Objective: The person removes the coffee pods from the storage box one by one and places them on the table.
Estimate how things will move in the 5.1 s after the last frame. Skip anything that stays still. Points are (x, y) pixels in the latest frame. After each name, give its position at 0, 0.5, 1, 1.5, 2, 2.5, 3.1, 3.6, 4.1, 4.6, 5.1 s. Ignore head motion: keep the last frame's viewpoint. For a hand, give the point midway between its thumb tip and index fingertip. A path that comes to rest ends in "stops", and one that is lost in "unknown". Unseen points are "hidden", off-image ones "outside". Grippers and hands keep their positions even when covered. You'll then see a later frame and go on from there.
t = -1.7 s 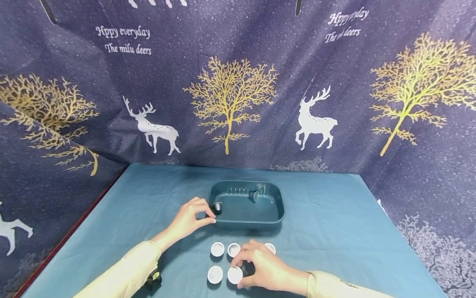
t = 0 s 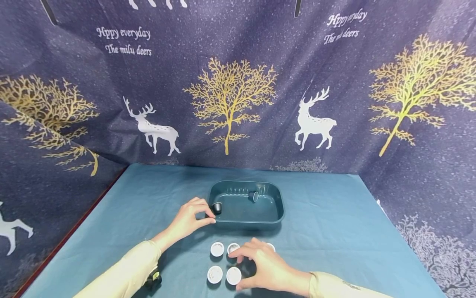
right hand: (231, 274) (234, 261) (238, 242) (244, 219) (247, 204) (249, 197) (251, 199) (252, 201) (249, 203) (246, 199) (243, 198)

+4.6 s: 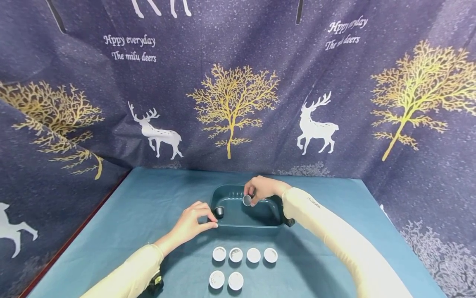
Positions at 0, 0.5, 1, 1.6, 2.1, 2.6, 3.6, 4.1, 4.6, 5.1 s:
coffee pod with white lid: (248, 200) (246, 199) (245, 200) (248, 215) (253, 235) (255, 262) (257, 280) stops
right hand: (248, 203) (245, 202) (243, 202) (247, 218) (253, 237) (255, 266) (258, 285) (258, 283) (259, 260) (258, 242)

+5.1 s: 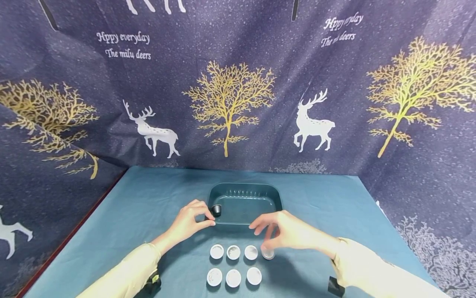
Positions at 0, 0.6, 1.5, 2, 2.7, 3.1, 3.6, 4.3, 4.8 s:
coffee pod with white lid: (216, 211) (216, 211) (216, 211) (216, 211) (216, 209) (216, 209) (218, 206) (223, 196) (228, 197)
right hand: (255, 240) (247, 223) (230, 198) (219, 205) (215, 209) (215, 211) (216, 209) (222, 200) (227, 198)

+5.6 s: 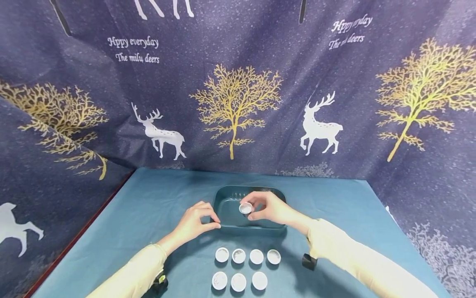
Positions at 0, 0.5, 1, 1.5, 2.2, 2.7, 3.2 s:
coffee pod with white lid: (245, 209) (257, 229) (266, 250) (274, 267) (277, 276) (277, 280) (277, 281)
right hand: (243, 212) (254, 233) (264, 255) (272, 271) (275, 282) (276, 286) (277, 286)

